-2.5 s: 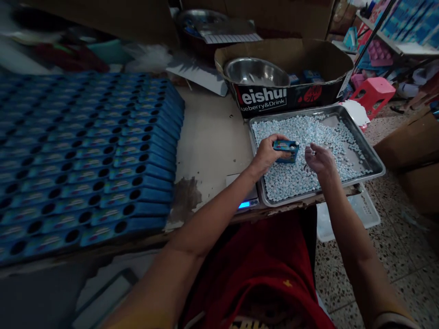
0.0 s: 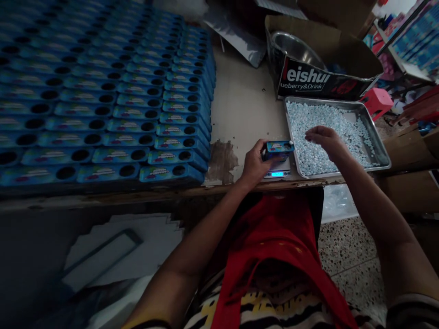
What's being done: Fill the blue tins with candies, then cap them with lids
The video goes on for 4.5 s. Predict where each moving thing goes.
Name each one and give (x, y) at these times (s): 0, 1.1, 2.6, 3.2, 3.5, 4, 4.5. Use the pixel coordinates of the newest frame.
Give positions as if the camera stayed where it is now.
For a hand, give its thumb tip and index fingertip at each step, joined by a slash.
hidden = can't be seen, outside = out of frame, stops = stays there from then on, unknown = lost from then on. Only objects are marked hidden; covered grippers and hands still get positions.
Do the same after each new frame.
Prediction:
blue candy tin: (278, 151) (280, 140) (280, 150) (280, 150) (280, 149) (311, 136) (293, 128)
left hand: (282, 159)/(270, 144) (286, 146)/(270, 133) (272, 157)/(258, 138) (276, 158)/(264, 141) (281, 159)/(270, 145) (308, 134)/(315, 134) (293, 135)/(283, 123)
right hand: (303, 135)/(308, 136) (316, 141)/(316, 139) (318, 140)/(319, 139) (314, 148)/(314, 144) (309, 151)/(307, 145) (321, 136)/(316, 138) (322, 129)/(312, 133)

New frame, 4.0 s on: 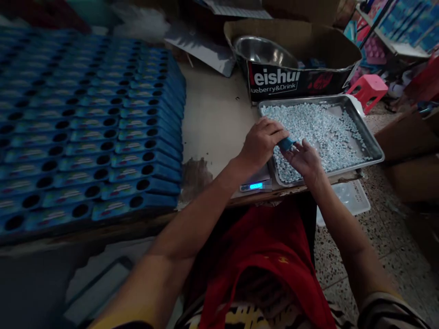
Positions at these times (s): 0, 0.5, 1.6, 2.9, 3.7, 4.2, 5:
blue candy tin: (283, 142) (263, 136) (247, 161) (263, 152) (273, 144) (243, 137) (138, 3)
left hand: (280, 139)/(288, 139) (265, 144)/(252, 132) (222, 169)/(209, 159) (259, 155)/(262, 147) (266, 148)/(272, 138) (248, 141)/(235, 126) (142, 5)/outside
right hand: (301, 138)/(295, 141) (299, 130)/(289, 137) (292, 154)/(289, 151) (287, 134)/(281, 142) (295, 137)/(289, 139) (298, 137)/(302, 132) (291, 149)/(293, 142)

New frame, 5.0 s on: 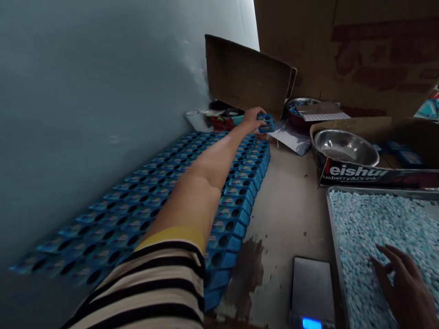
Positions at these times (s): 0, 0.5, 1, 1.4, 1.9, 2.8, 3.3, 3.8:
blue candy tin: (265, 123) (262, 139) hidden hidden hidden hidden hidden hidden
left hand: (266, 123)/(265, 117) (260, 142)/(264, 138) (221, 123)/(219, 108) (191, 158)/(197, 141) (249, 138)/(250, 135) (238, 136)/(236, 129) (223, 251)/(243, 231) (280, 288)/(291, 268)

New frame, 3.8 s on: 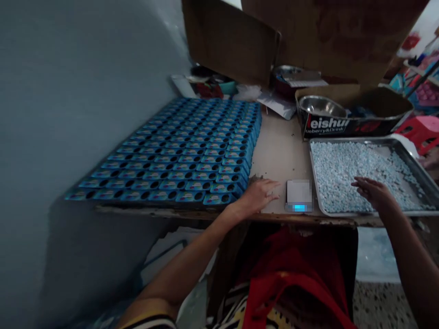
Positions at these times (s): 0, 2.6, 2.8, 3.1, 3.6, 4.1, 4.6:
blue candy tin: hidden (356, 76) (346, 103) (344, 155) (346, 171) (347, 168) (344, 167)
handful of blue and white candies: hidden hidden (361, 178) (365, 180) (375, 169) (377, 160) (375, 157)
left hand: (275, 197)/(281, 187) (354, 63)/(359, 73) (349, 98)/(344, 103) (345, 147)/(336, 150) (349, 179)/(346, 169) (348, 174)/(350, 167) (344, 173)/(346, 165)
right hand: (351, 179)/(353, 179) (331, 196)/(330, 192) (353, 172)/(354, 174) (368, 172)/(369, 173) (379, 159)/(383, 160) (393, 145)/(385, 153) (408, 140)/(381, 151)

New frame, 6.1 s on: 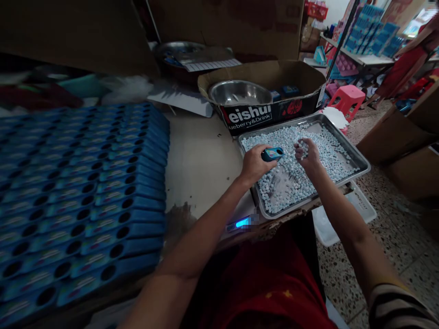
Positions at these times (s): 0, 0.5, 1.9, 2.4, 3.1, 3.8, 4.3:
blue candy tin: (272, 155) (275, 157) (268, 155) (272, 159) (274, 158) (276, 156) (281, 159)
handful of blue and white candies: (302, 150) (292, 142) hidden hidden hidden hidden hidden
handful of blue and white candies: hidden hidden hidden (291, 144) (305, 152) (292, 141) hidden
left hand: (273, 161)/(273, 149) (279, 163)/(278, 153) (270, 161)/(268, 152) (276, 165)/(275, 154) (278, 161)/(274, 150) (280, 162)/(278, 153) (285, 164)/(279, 153)
right hand: (298, 133)/(300, 141) (304, 115)/(293, 126) unknown

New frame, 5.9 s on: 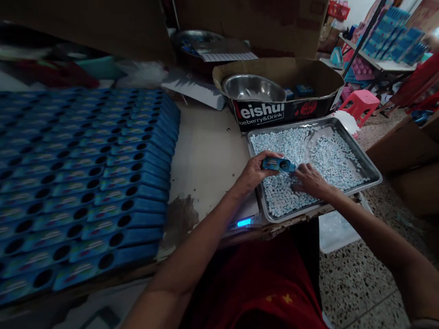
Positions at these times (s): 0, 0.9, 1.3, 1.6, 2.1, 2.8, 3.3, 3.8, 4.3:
blue candy tin: (278, 165) (279, 161) (278, 168) (242, 183) (234, 202) (232, 205) (232, 205) (239, 193) (268, 164)
left hand: (281, 173)/(279, 160) (287, 169)/(282, 154) (283, 174)/(277, 159) (251, 189)/(245, 174) (243, 210)/(232, 185) (198, 223)/(188, 211) (203, 221)/(196, 205) (252, 192)/(244, 181) (269, 166)/(280, 165)
right hand: (293, 190)/(292, 179) (296, 154)/(296, 149) (304, 166)/(306, 165) (304, 168)/(307, 166) (306, 163)/(309, 165) (303, 170)/(307, 166) (300, 173)/(304, 168) (286, 165)/(290, 163) (290, 163)/(283, 163)

